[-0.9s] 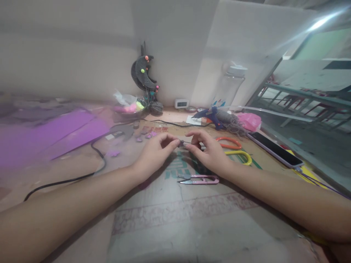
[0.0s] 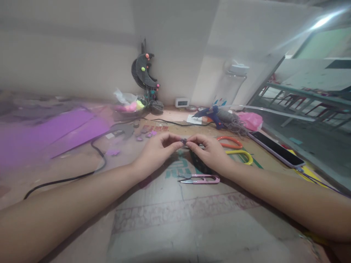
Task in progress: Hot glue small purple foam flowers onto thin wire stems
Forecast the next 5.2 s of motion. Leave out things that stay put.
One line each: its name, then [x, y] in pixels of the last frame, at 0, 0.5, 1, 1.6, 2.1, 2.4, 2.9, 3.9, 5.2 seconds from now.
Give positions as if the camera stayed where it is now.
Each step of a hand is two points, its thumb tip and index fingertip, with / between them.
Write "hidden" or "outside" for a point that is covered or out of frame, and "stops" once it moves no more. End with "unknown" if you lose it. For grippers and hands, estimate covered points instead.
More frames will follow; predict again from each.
pink thread snips: [201, 179] [201, 179] [201, 179] [201, 179] [201, 179] [201, 179] [201, 179] [191, 173] [193, 144]
left hand: [184, 143]/[183, 143] [182, 142]/[180, 145] [183, 143]/[182, 145] [182, 143]/[179, 149] [181, 140]/[181, 148] [181, 140]/[181, 146] [182, 143]/[181, 150] [180, 140]/[178, 146] [181, 143]/[180, 147]
right hand: [187, 144]/[185, 147] [186, 145]/[188, 151] [186, 145]/[184, 147] [185, 148]/[184, 150] [185, 147]/[184, 150] [186, 145]/[185, 149] [187, 144]/[188, 151] [193, 175]/[193, 177] [195, 146]/[188, 134]

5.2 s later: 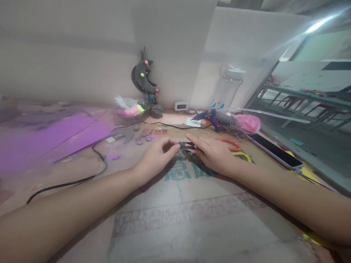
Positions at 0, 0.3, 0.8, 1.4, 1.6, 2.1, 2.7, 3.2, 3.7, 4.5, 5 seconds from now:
small gray-purple foam flower: [182, 146] [183, 147] [184, 148] [183, 148] [184, 148] [184, 149] [181, 145] [181, 143] [169, 133] hidden hidden
thin gray stem: hidden hidden hidden hidden hidden hidden hidden hidden [179, 180] [191, 167] [193, 171]
left hand: [180, 146]/[179, 150] [181, 147]/[179, 153] [182, 148]/[180, 153] [181, 147]/[180, 153] [181, 148]/[180, 153] [182, 149]/[180, 153] [180, 145]/[178, 150] [178, 143]/[177, 146] [171, 134]/[168, 140] [181, 150]/[183, 151] [182, 154]/[186, 154]
right hand: [194, 149]/[187, 137] [193, 149]/[186, 137] [192, 150]/[185, 139] [192, 150]/[185, 138] [192, 150]/[185, 139] [192, 151]/[183, 141] [195, 145]/[187, 132] [190, 148]/[186, 137] [186, 187]/[181, 177] [191, 145]/[188, 155] [188, 153]/[187, 147]

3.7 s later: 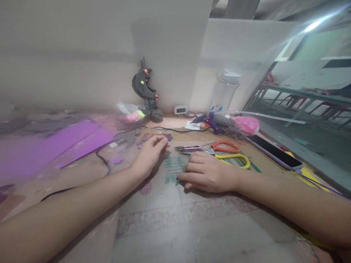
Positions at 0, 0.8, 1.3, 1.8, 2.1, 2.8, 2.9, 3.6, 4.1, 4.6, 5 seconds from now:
bright purple foam flower: hidden [183, 154] [186, 157] [187, 156] [186, 156] [183, 157] [184, 160] [183, 163] [181, 163] [181, 162] [183, 156]
thin gray stem: [178, 183] [190, 170] [192, 173] [190, 171] [190, 170] [190, 164] [194, 166] hidden hidden hidden hidden
left hand: [170, 138]/[168, 143] [180, 154]/[182, 154] [181, 158]/[185, 157] [184, 156]/[184, 157] [183, 156]/[181, 160] [181, 157]/[180, 162] [182, 158]/[180, 163] [184, 158]/[184, 160] [176, 149]/[173, 157] [183, 163]/[181, 162] [183, 158]/[184, 152]
right hand: [185, 189]/[181, 180] [189, 148]/[187, 158] [187, 156]/[185, 150] [189, 153]/[187, 149] [192, 147]/[187, 145] [191, 147]/[194, 156] [190, 148]/[195, 158] [186, 159]/[191, 165] [194, 144]/[193, 152] [191, 147]/[189, 152] [187, 154]/[185, 154]

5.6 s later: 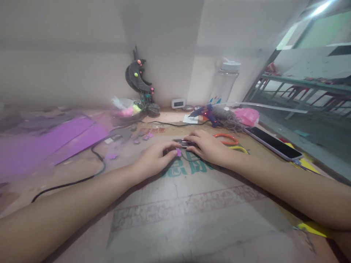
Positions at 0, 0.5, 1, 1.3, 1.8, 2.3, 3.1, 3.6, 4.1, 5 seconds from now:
pink thread snips: [186, 142] [190, 138] [191, 144] [196, 141] [199, 138] [211, 143] [219, 166] stops
bright purple foam flower: [179, 152] [180, 161] [175, 156] [179, 159] [175, 156] [173, 152] [174, 154] [174, 153] [175, 154] [175, 144]
thin gray stem: [188, 159] [188, 159] [188, 159] [188, 159] [188, 159] [188, 159] [183, 138] [184, 138] [185, 138] [187, 141]
yellow-handled scissors: [237, 149] hidden hidden hidden hidden [260, 157] hidden hidden hidden [256, 158]
orange-handled scissors: [225, 139] [231, 137] [240, 138] [242, 141] hidden hidden [250, 145] stops
left hand: [178, 151]/[182, 150] [180, 157]/[181, 161] [175, 150]/[174, 155] [179, 154]/[179, 159] [175, 151]/[176, 155] [172, 147]/[173, 153] [173, 149]/[173, 153] [173, 149]/[173, 153] [175, 150]/[174, 153] [173, 143]/[175, 141]
right hand: [186, 148]/[184, 141] [190, 139]/[186, 136] [195, 142]/[195, 134] [195, 142]/[192, 139] [200, 141]/[193, 136] [215, 141]/[202, 131] [196, 143]/[188, 139] [193, 147]/[189, 145] [194, 142]/[188, 139] [194, 140]/[191, 134]

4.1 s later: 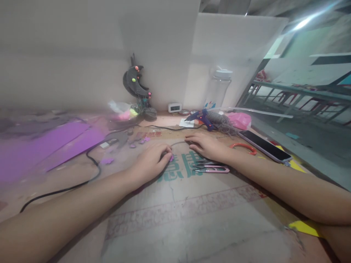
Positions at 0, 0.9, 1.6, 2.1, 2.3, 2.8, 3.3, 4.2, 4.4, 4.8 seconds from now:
bright purple foam flower: [172, 158] [171, 148] [173, 154] [177, 154] [178, 153] [180, 156] [181, 153] [180, 154] [179, 154] [175, 149]
left hand: [171, 153]/[170, 157] [169, 147]/[172, 144] [170, 154]/[174, 153] [175, 154]/[174, 155] [175, 154]/[173, 157] [177, 158]/[177, 153] [178, 158]/[177, 158] [177, 157]/[176, 160] [177, 157]/[177, 160] [174, 151]/[171, 158]
right hand: [190, 146]/[185, 142] [190, 143]/[187, 138] [191, 143]/[187, 139] [193, 140]/[190, 142] [185, 153]/[182, 151] [183, 155]/[183, 158] [184, 152]/[183, 156] [183, 155]/[183, 159] [182, 154]/[182, 158] [199, 128]/[200, 132]

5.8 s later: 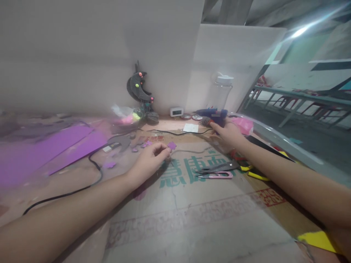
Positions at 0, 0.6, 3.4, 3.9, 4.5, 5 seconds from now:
blue hot glue gun: [212, 114] [201, 145] hidden [198, 150] stops
right hand: [211, 123]/[211, 123] [193, 151]/[197, 152] unknown

